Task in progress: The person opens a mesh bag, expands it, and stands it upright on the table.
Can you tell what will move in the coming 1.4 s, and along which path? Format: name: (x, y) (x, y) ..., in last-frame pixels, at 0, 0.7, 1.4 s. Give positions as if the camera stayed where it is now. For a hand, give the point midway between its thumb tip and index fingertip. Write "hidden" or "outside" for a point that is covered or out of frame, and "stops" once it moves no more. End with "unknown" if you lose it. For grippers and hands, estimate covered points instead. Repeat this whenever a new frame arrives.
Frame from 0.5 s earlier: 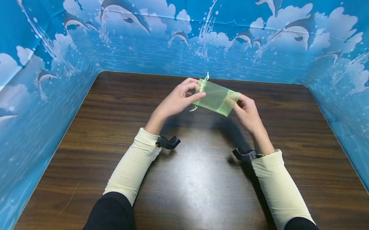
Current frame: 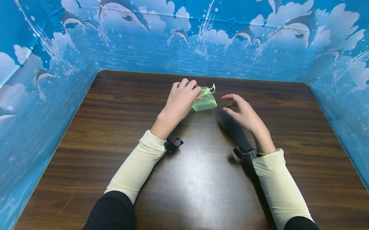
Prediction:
left hand: (197, 98) (204, 94) (198, 87)
right hand: (218, 103) (213, 109) (217, 104)

